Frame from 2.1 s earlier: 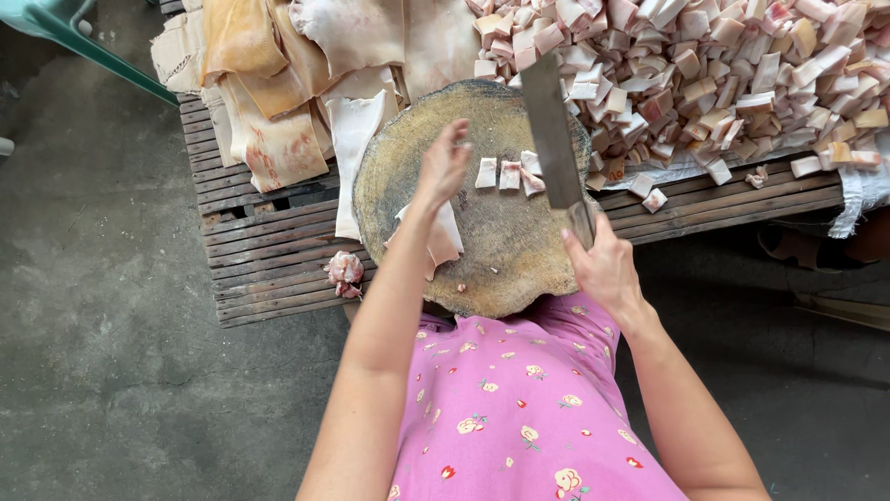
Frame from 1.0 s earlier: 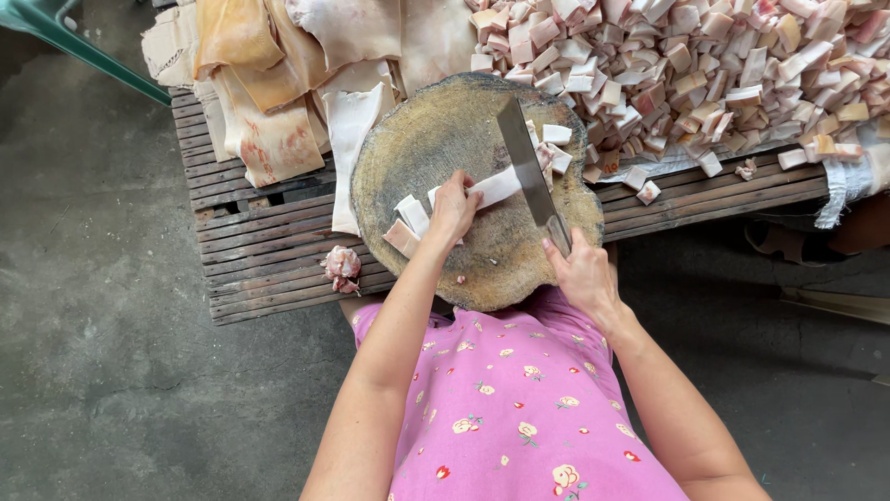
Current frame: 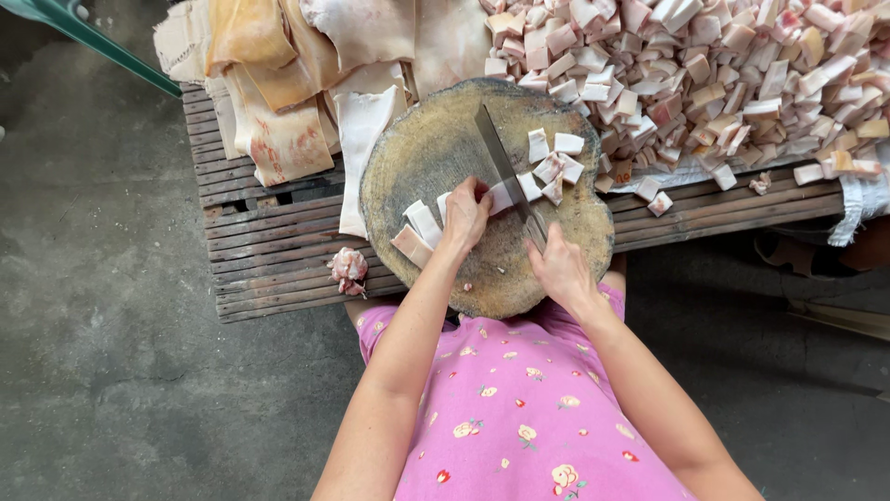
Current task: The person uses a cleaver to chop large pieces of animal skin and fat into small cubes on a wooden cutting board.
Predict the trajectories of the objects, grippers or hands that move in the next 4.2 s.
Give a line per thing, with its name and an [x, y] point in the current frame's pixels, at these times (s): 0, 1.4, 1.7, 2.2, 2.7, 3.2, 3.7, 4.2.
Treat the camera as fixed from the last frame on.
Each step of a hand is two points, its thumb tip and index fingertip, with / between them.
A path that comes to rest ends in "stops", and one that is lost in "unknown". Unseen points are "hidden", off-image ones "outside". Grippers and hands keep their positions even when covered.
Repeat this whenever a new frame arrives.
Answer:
cleaver: [505, 167] [525, 181] [537, 176] [498, 168] [496, 128] [528, 148] [525, 182] [510, 131]
white fat strip: [444, 203] [472, 227] [494, 186] [489, 200] [488, 193] hidden hidden hidden
white fat strip: hidden [418, 219] [418, 219] [418, 219] [418, 219] [418, 219] [464, 218] [485, 188]
left hand: [486, 192]/[482, 187] [481, 204]/[469, 198] [480, 189]/[472, 188] [473, 197]/[466, 194] [475, 195]/[471, 191] [434, 179]/[435, 162] [458, 202]/[455, 196] [471, 194]/[467, 190]
right hand: [527, 233]/[545, 230] [546, 254]/[561, 257] [550, 248]/[566, 252] [522, 234]/[540, 230] [517, 228]/[536, 222] [543, 245]/[562, 241] [545, 256]/[560, 256] [536, 232]/[553, 228]

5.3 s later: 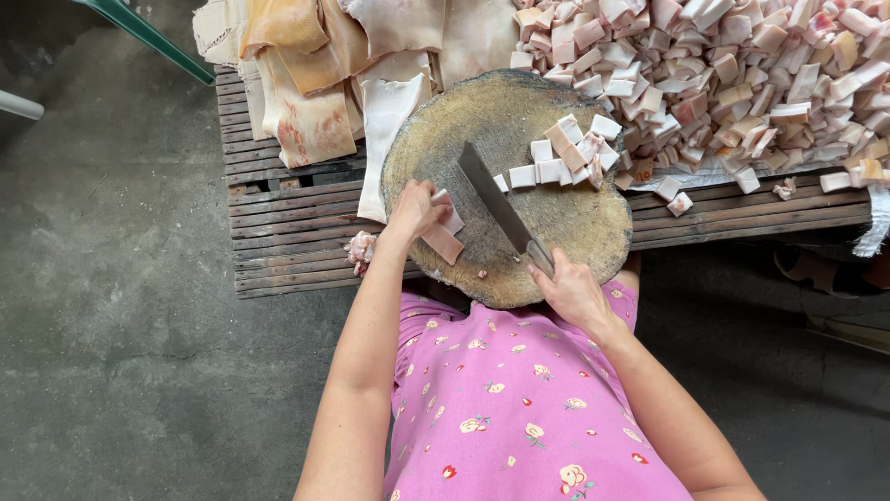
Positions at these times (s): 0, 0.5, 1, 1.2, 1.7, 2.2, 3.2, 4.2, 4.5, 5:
cleaver: [496, 199] [537, 172] [503, 165] [524, 125] [506, 159] [504, 209] [558, 173] [538, 92] [510, 171] [479, 179]
white fat strip: [446, 212] [498, 183] [490, 186] [487, 179] [487, 185] hidden hidden hidden hidden hidden
pinkish skin-covered fat strip: [441, 242] [441, 242] [441, 242] [441, 242] [441, 242] [449, 243] [496, 210] [493, 199] [482, 202] [479, 208]
left hand: [450, 208]/[435, 192] [483, 190]/[479, 180] [481, 193]/[477, 189] [482, 189]/[483, 184] [488, 193]/[483, 182] [427, 239]/[442, 224] [470, 202]/[473, 186] [478, 204]/[471, 196] [473, 204]/[469, 193] [468, 205]/[467, 198]
right hand: [533, 265]/[551, 260] [552, 245]/[567, 251] [525, 232]/[545, 229] [545, 218]/[560, 218] [535, 232]/[551, 235] [543, 271]/[562, 266] [574, 250]/[596, 250] [548, 230]/[563, 223] [535, 242]/[552, 241] [515, 245]/[532, 241]

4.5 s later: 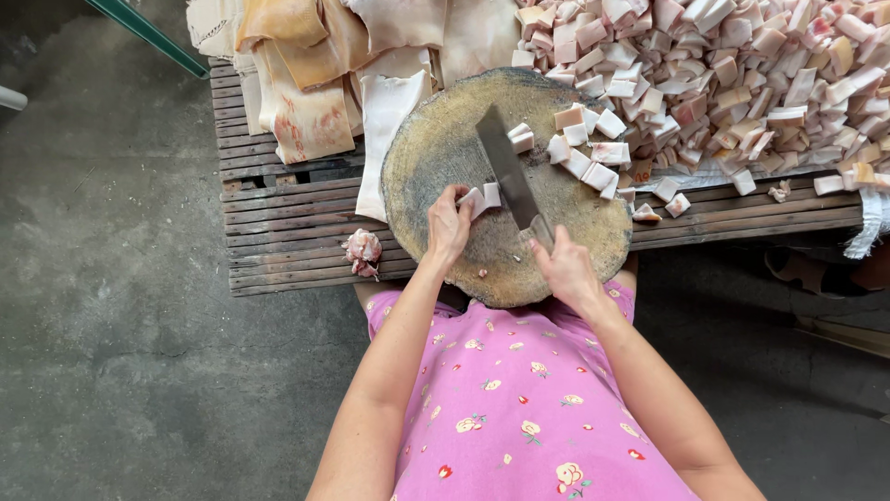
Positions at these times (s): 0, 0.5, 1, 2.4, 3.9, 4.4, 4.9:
cleaver: [508, 170] [476, 178] [555, 112] [660, 108] [594, 177] [586, 171] [582, 155]
white slab of skin and fat: [385, 134] [385, 134] [385, 134] [385, 134] [331, 142] [484, 203] [488, 198]
left hand: [469, 202]/[466, 192] [465, 203]/[464, 197] [466, 199]/[458, 174] [556, 38]/[573, 29] [331, 120]/[322, 119] [449, 132]/[438, 124] [425, 184]/[401, 185]
right hand: [532, 241]/[549, 240] [512, 244]/[529, 240] [568, 222]/[584, 223] [634, 201]/[639, 208] [596, 258]/[615, 260] [589, 254]/[610, 251] [588, 240]/[602, 241]

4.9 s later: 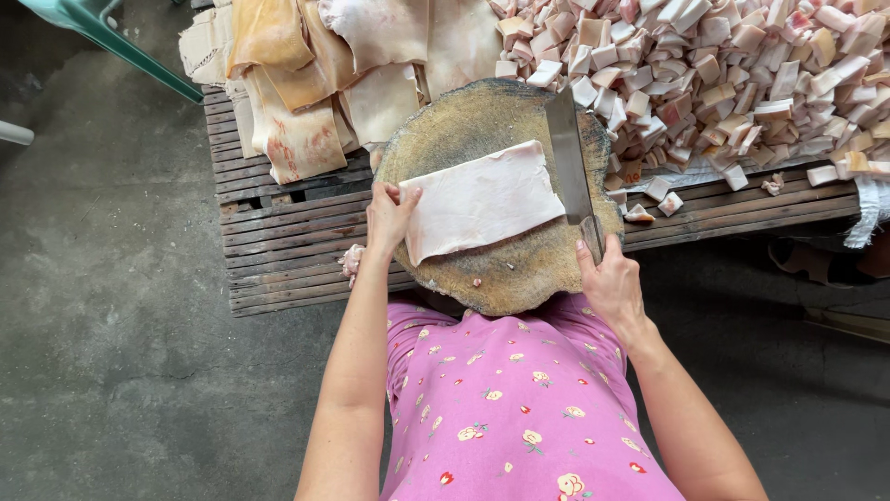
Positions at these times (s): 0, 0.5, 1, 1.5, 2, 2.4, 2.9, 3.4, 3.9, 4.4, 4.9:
cleaver: [569, 157] [530, 142] [525, 156] [561, 115] [541, 167] [513, 173] [492, 108] [540, 74] [487, 159] [508, 167] [479, 167]
white slab of skin and fat: [480, 203] [477, 198] [479, 199] [466, 207] [463, 201] [470, 196] [472, 199] [468, 187] [464, 194] stops
left hand: [417, 192]/[395, 195] [418, 187]/[410, 188] [420, 190]/[414, 190] [414, 196]/[408, 194] [406, 188]/[398, 185] [420, 184]/[415, 181] [427, 192]/[423, 184] [429, 176]/[423, 169] [436, 196]/[438, 181] [432, 179]/[423, 177] [439, 175]/[429, 177]
right hand: [578, 242]/[594, 242] [558, 226]/[575, 222] [545, 225]/[566, 219] [574, 221]/[588, 217] [561, 244]/[578, 246] [538, 245]/[557, 235] [515, 189]/[533, 188] [554, 222]/[572, 213] [512, 228]/[532, 222] [533, 236]/[546, 237] [511, 241]/[531, 229]

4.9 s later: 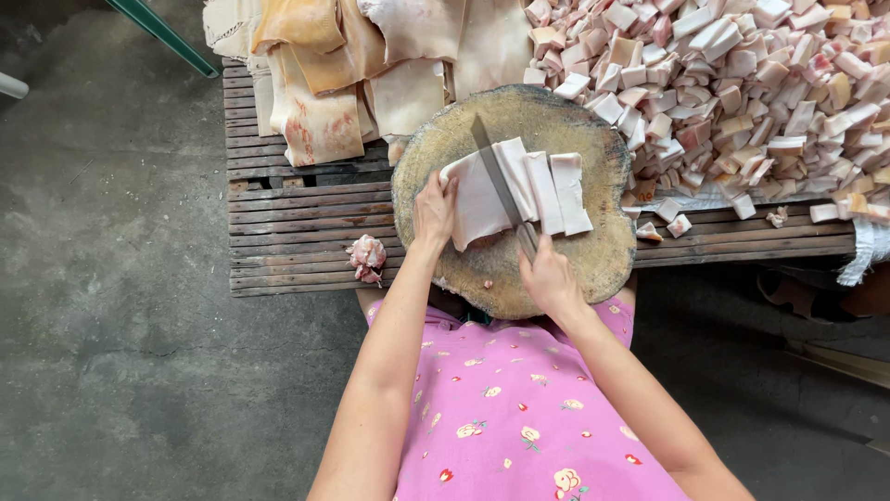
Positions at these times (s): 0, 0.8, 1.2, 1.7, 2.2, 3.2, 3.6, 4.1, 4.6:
cleaver: [498, 174] [580, 85] [482, 191] [483, 171] [453, 200] [553, 176] [526, 202] [616, 190] [649, 90]
pale pink fat strip: hidden hidden hidden hidden [446, 218] [444, 221] [408, 182] [575, 142] [549, 168]
wide white fat strip: hidden hidden hidden hidden [471, 203] [471, 203] [468, 207] [494, 189] [494, 189]
left hand: [454, 179]/[443, 180] [440, 181]/[432, 169] [440, 183]/[444, 170] [436, 185]/[438, 167] [399, 181]/[392, 166] [430, 203]/[428, 188] [408, 181]/[406, 165] [532, 143]/[530, 133] [512, 171]/[506, 170]
right hand: [522, 248]/[542, 239] [549, 228]/[559, 221] [515, 269]/[532, 261] [509, 235]/[526, 232] [487, 267]/[504, 255] [574, 266]/[588, 259] [539, 271]/[557, 269] [606, 268]/[617, 276] [610, 216]/[628, 218]

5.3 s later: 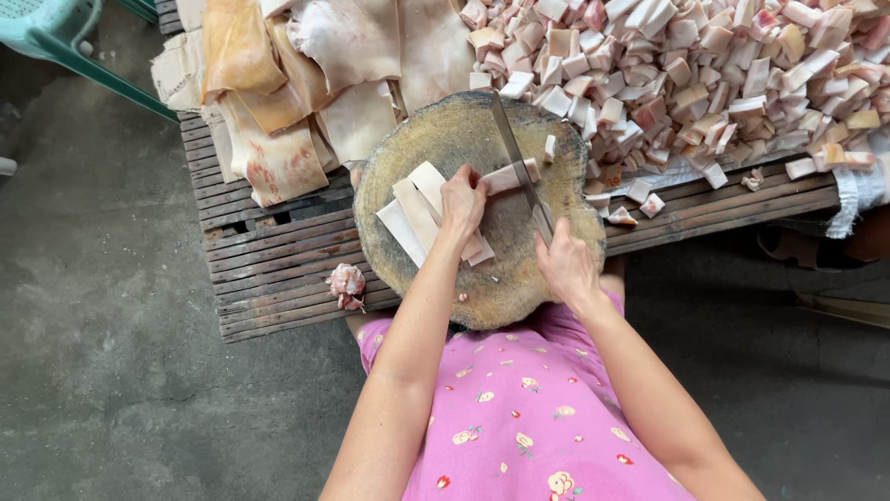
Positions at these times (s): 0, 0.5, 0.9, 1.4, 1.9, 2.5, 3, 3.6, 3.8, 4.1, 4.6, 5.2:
cleaver: [519, 157] [510, 126] [547, 139] [500, 185] [504, 192] [543, 159] [513, 144] [521, 139] [544, 74] [504, 155] [492, 151] [486, 172]
long white fat strip: [430, 185] [430, 185] [430, 185] [426, 197] [416, 199] [489, 170] [483, 173] [484, 173] [487, 171] [484, 176] [485, 166] hidden
pinkish white fat strip: [478, 248] [478, 248] [478, 248] [478, 248] [478, 248] [478, 248] [478, 248] [478, 248] [478, 248] [478, 248] [478, 248] [459, 258]
left hand: [483, 180]/[477, 178] [489, 178]/[485, 176] [485, 182]/[478, 167] [458, 242]/[425, 203] [421, 210]/[414, 206] [462, 180]/[454, 170] [458, 179]/[451, 176] [466, 172]/[460, 171] [470, 171]/[466, 169] [472, 165]/[467, 163] [473, 168]/[469, 162] [462, 216]/[456, 200]
right hand: [536, 224]/[558, 218] [530, 218]/[551, 206] [557, 235]/[573, 227] [537, 259]/[552, 258] [535, 264]/[552, 259] [560, 243]/[576, 245] [536, 218]/[555, 219] [538, 216]/[557, 220] [550, 197]/[566, 193] [525, 223]/[539, 229] [516, 212]/[535, 210] [528, 255]/[544, 245]

